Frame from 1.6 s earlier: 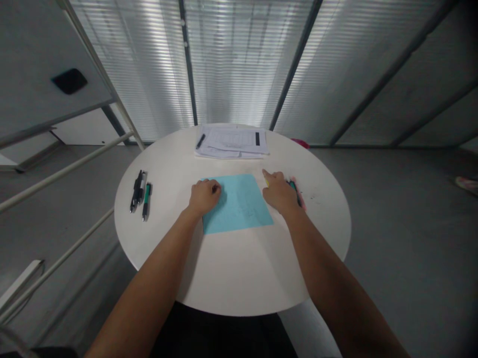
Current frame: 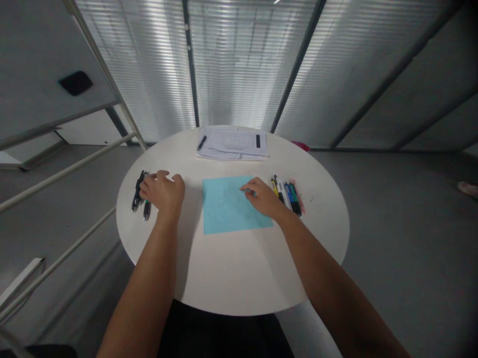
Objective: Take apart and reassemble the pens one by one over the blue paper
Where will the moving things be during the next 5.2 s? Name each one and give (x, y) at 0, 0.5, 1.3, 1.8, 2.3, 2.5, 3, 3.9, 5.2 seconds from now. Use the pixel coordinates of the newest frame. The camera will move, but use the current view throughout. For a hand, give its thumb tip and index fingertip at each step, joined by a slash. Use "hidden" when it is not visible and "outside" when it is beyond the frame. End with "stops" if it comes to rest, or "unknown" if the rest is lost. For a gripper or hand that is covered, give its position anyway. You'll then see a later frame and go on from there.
green and black pen: (148, 204) (147, 207) (147, 207) (147, 209) (160, 188) (165, 178) (200, 182) (230, 192) (233, 180)
left hand: (172, 178)/(166, 174) (168, 182)/(156, 180) (167, 183)/(162, 183) (163, 188)/(164, 184) (164, 183)/(165, 180) (173, 178)/(174, 174) (207, 179)/(211, 176) (236, 195)/(239, 191) (213, 177)/(214, 176)
right hand: (246, 192)/(240, 191) (247, 192)/(241, 192) (247, 193)/(241, 193) (246, 193)/(241, 194) (246, 193)/(241, 193) (246, 193)/(241, 193) (248, 191)/(242, 187) (238, 190)/(238, 194) (255, 176)/(252, 176)

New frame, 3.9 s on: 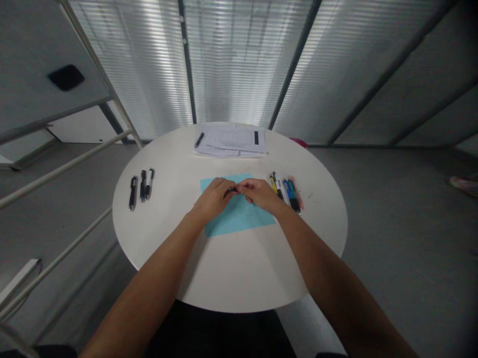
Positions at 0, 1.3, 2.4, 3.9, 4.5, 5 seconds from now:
green and black pen: (229, 190) (232, 177) stops
left hand: (235, 193)/(238, 189) (211, 174)/(212, 174) stops
right hand: (237, 188)/(237, 192) (254, 173)/(251, 173) (251, 175)/(249, 175) (247, 177)/(246, 177) (249, 175)/(246, 177) (250, 174)/(249, 176)

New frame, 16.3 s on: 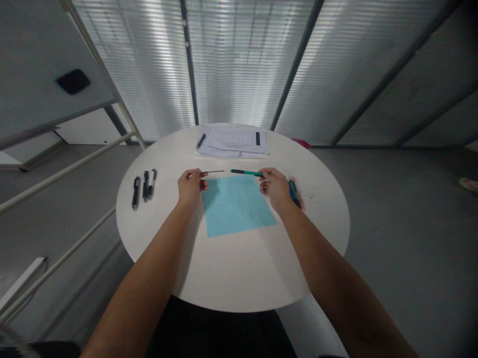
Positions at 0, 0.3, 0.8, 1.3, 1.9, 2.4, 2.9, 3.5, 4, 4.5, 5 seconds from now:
green and black pen: (248, 173) (250, 175) (245, 183) (248, 182) (252, 181) (254, 181) (257, 176) (244, 180) stops
thin ink refill: (213, 171) (210, 171) (214, 175) (215, 175) (215, 174) (216, 174) (217, 175) (219, 175) (224, 179) (225, 184) (223, 191)
small silver pen tip: (200, 174) (199, 175) (202, 175) (203, 175) (204, 175) (204, 174) (204, 175) (207, 175) (212, 175) stops
left hand: (201, 169)/(199, 172) (199, 169)/(196, 172) (203, 169)/(202, 172) (204, 169)/(202, 172) (204, 170)/(203, 172) (204, 170)/(203, 172) (204, 169)/(203, 173) (207, 170)/(206, 173) (212, 171)/(211, 175) stops
right hand: (262, 170)/(261, 172) (263, 171)/(262, 173) (259, 175)/(254, 178) (261, 174)/(256, 176) (267, 173)/(261, 174) (269, 173)/(263, 173) (275, 169)/(269, 170) (257, 186)/(255, 185) (252, 184)/(248, 180) (242, 187)/(241, 192) (234, 200)/(235, 197)

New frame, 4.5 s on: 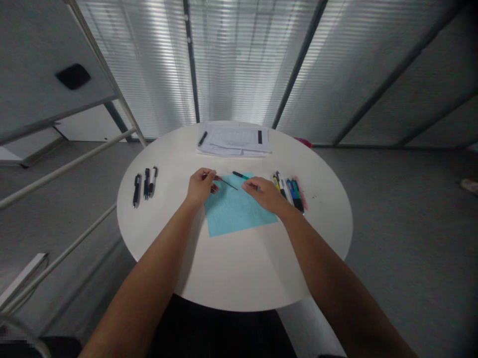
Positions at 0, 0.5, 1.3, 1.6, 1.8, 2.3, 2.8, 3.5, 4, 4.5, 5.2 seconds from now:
small silver pen tip: (215, 175) (214, 178) (217, 180) (217, 180) (211, 176) (223, 182) (221, 183) (222, 187) stops
left hand: (217, 170)/(215, 174) (215, 169)/(213, 173) (218, 172)/(217, 174) (219, 172)/(217, 174) (212, 170)/(211, 172) (224, 182)/(225, 184) (224, 185)/(225, 179) (204, 182)/(207, 178) (206, 183)/(209, 181) stops
right hand: (244, 186)/(243, 190) (236, 199)/(237, 196) (242, 193)/(241, 193) (242, 193)/(242, 194) (246, 191)/(245, 192) (251, 186)/(250, 188) (250, 188)/(249, 189) (259, 178)/(256, 178) (259, 182)/(255, 180) (259, 182)/(255, 180) (253, 182)/(251, 184)

